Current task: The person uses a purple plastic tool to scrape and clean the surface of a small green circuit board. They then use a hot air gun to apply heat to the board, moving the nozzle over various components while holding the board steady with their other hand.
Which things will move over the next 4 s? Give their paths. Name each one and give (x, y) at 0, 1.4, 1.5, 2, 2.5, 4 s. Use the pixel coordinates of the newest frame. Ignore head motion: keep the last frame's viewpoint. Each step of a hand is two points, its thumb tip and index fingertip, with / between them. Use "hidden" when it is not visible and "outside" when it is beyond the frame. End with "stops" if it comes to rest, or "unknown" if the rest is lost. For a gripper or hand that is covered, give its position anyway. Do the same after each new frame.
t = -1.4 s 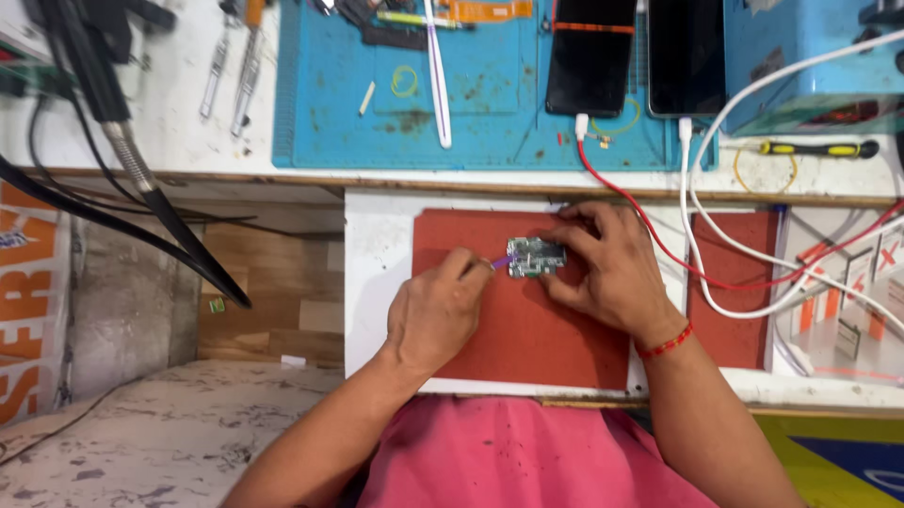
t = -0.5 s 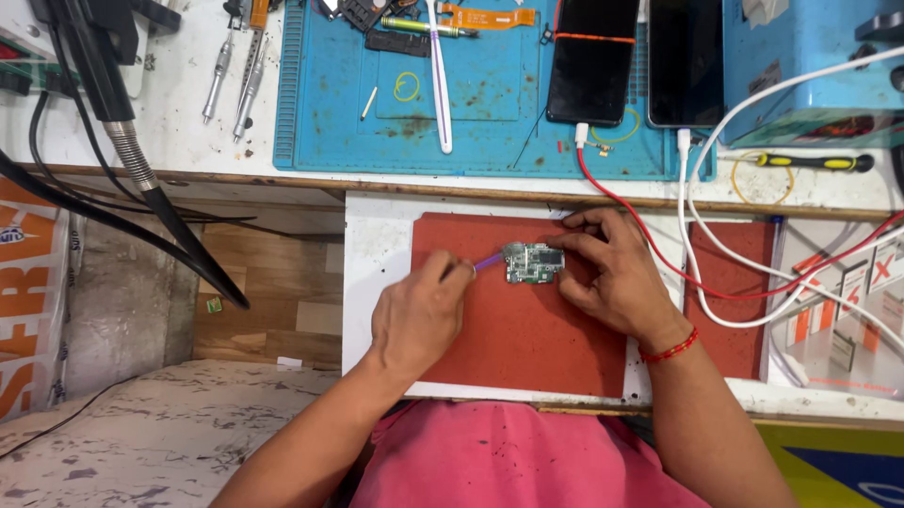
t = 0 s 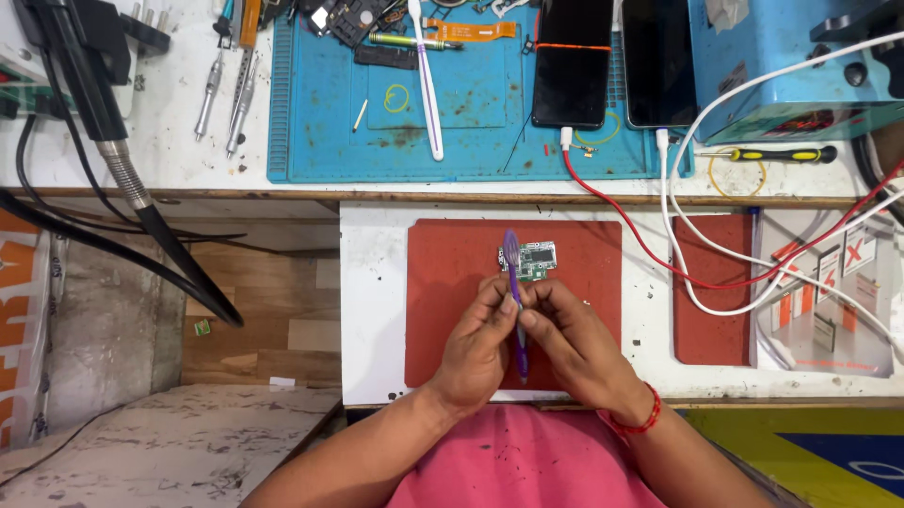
purple toothbrush: (516, 294) (531, 292) (563, 289) (553, 283) (568, 275) (565, 263)
left hand: (508, 303)/(523, 306) (516, 301)/(514, 249) (519, 306)/(512, 256) (533, 295)/(514, 255) (532, 297)/(512, 260) (526, 303)/(511, 261)
right hand: (524, 312)/(514, 307) (573, 351)/(544, 298) (600, 349)/(578, 297) (585, 335)/(560, 284) (596, 331)/(577, 278) (593, 316)/(575, 269)

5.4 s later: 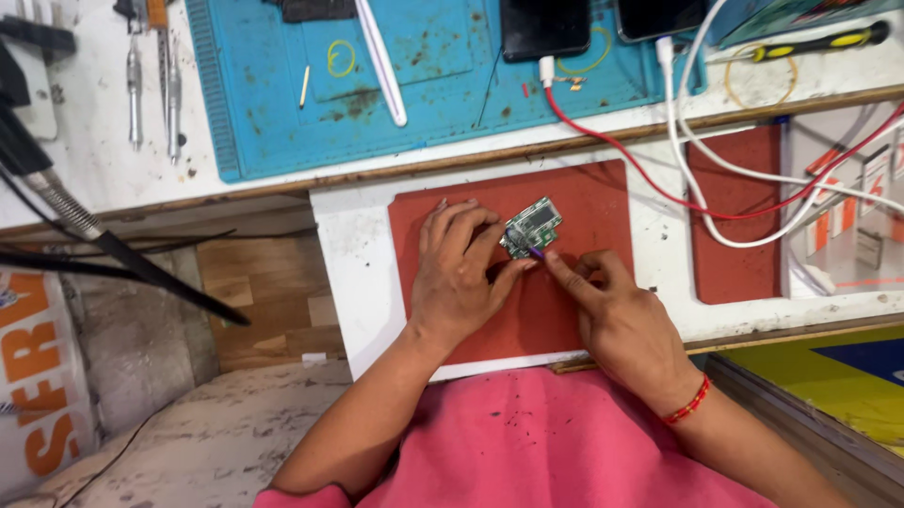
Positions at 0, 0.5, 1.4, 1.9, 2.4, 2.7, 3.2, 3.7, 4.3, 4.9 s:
purple toothbrush: (537, 254) (542, 239) (536, 242) (533, 244) (565, 240) (530, 252) (542, 245) (555, 225) (541, 251) (552, 232)
small green circuit board: (531, 227) (530, 230) (517, 247) (517, 247) (517, 247) (528, 225) (523, 237) (524, 236) (525, 229) (531, 224)
left hand: (530, 263)/(504, 225) (529, 264)/(501, 219) (620, 501)/(615, 378) unknown
right hand: (592, 295)/(556, 248) (588, 286)/(551, 242) (600, 288)/(565, 271) (566, 282)/(547, 254) (586, 283)/(574, 235) (589, 302)/(540, 257) (591, 302)/(551, 252) (594, 274)/(562, 224) (594, 304)/(550, 258) (598, 284)/(563, 238)

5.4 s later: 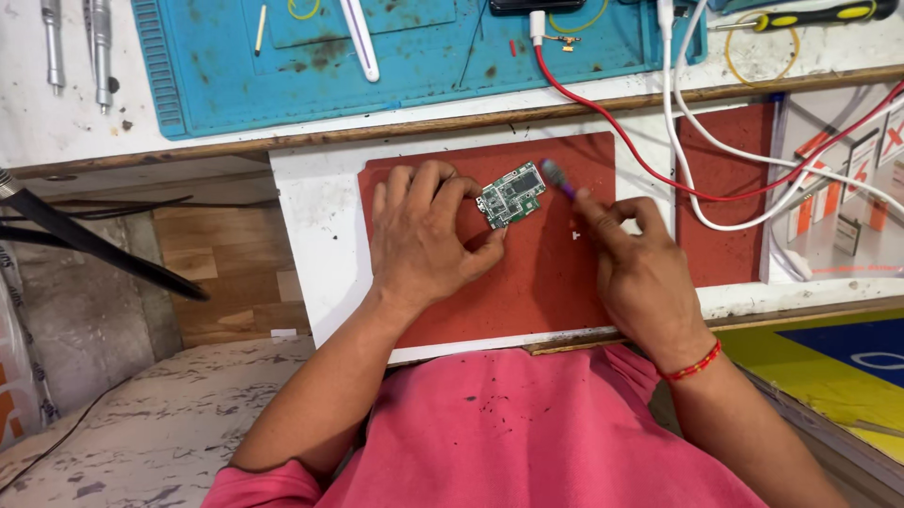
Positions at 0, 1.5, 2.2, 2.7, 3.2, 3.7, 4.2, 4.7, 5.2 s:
purple toothbrush: (568, 192) (543, 204) (506, 213) (493, 200) (521, 202) (535, 216) (515, 203) (515, 222) (533, 206)
right hand: (610, 246)/(578, 191) (590, 260)/(553, 208) (562, 260)/(518, 215) (546, 253)/(510, 207) (563, 263)/(530, 208) (583, 281)/(547, 222) (565, 258)/(525, 206) (568, 280)/(527, 223) (572, 259)/(535, 204)

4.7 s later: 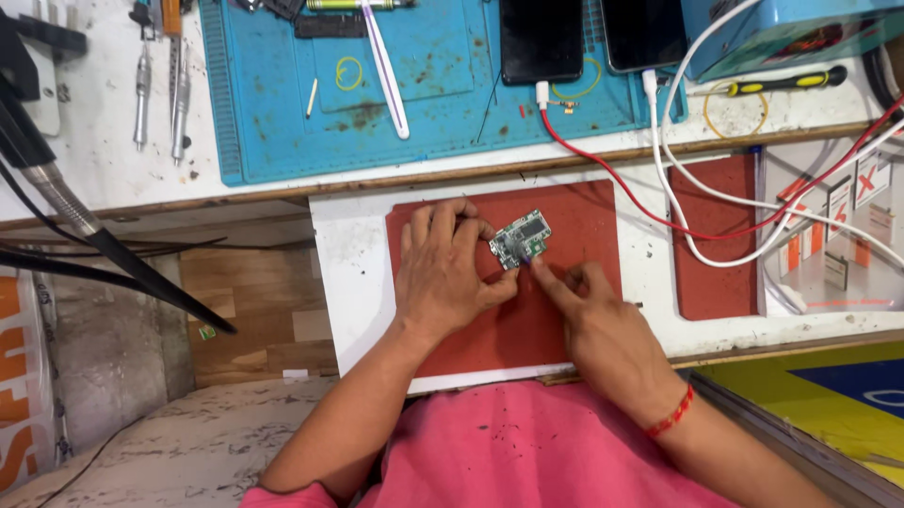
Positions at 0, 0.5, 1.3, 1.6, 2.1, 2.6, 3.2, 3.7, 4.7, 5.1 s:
purple toothbrush: (527, 258) (543, 244) (523, 256) (547, 231) (542, 229) (521, 243) (535, 238) (518, 241) (530, 234) (553, 226)
right hand: (577, 311)/(538, 259) (580, 291)/(545, 241) (574, 307)/(532, 259) (583, 275)/(553, 231) (579, 275)/(549, 231) (567, 289)/(529, 247) (581, 287)/(545, 240) (570, 291)/(535, 247) (573, 287)/(541, 240) (593, 274)/(561, 222)

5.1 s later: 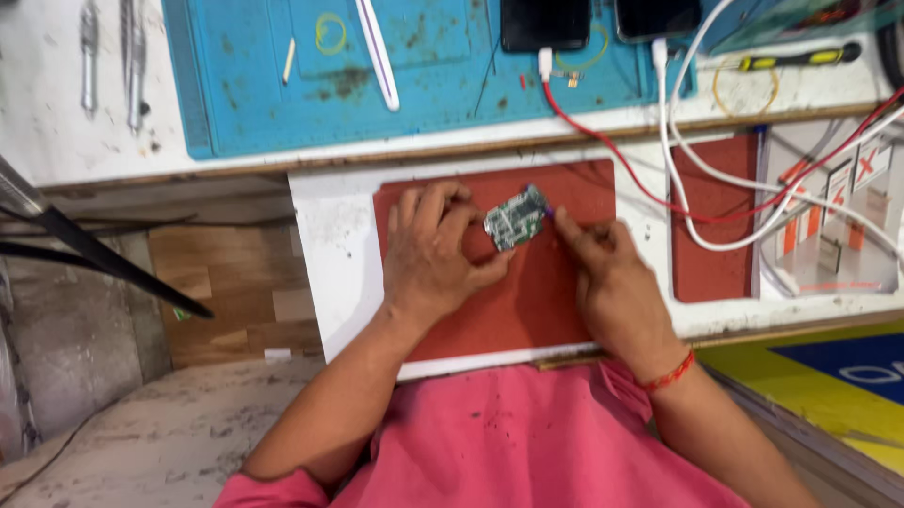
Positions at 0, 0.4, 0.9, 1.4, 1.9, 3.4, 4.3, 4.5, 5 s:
purple toothbrush: (548, 210) (518, 225) (538, 221) (550, 212) (542, 207) (501, 235) (536, 214) (528, 229) (544, 208)
left hand: (505, 255)/(479, 222) (505, 248)/(480, 215) (502, 251)/(480, 218) (504, 254)/(480, 221) (502, 255)/(480, 220) (500, 258)/(474, 189) (503, 262)/(484, 211) (508, 258)/(484, 208) (508, 261)/(482, 218)
right hand: (587, 261)/(557, 207) (565, 275)/(529, 227) (581, 271)/(547, 220) (586, 260)/(558, 210) (580, 262)/(548, 209) (558, 277)/(514, 232) (584, 264)/(547, 220) (576, 275)/(539, 230) (586, 253)/(551, 211)

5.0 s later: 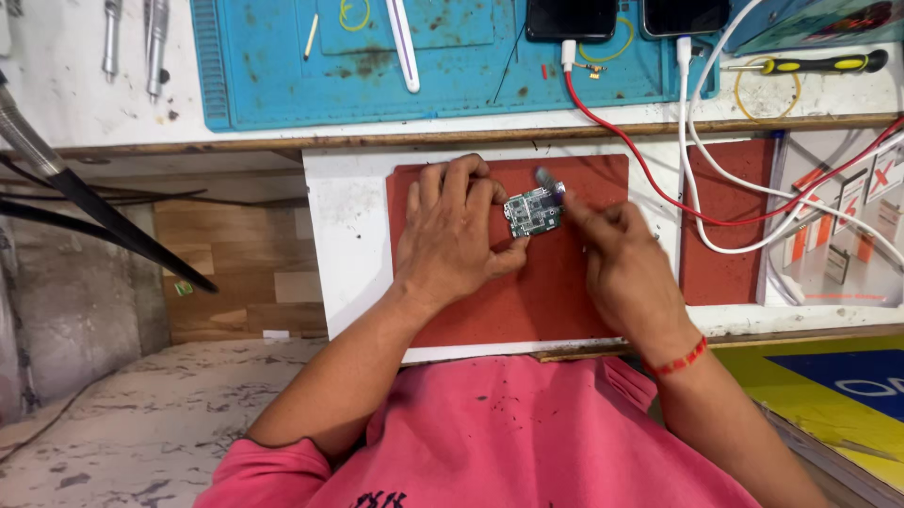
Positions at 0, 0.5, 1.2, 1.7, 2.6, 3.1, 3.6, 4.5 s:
purple toothbrush: (558, 193) (567, 218) (544, 216) (556, 200) (518, 228) (544, 211) (528, 211) (528, 229)
right hand: (597, 241)/(566, 196) (612, 278)/(576, 220) (586, 274)/(554, 224) (588, 255)/(564, 203) (563, 281)/(524, 232) (582, 265)/(550, 212) (574, 264)/(539, 215) (574, 282)/(535, 229)

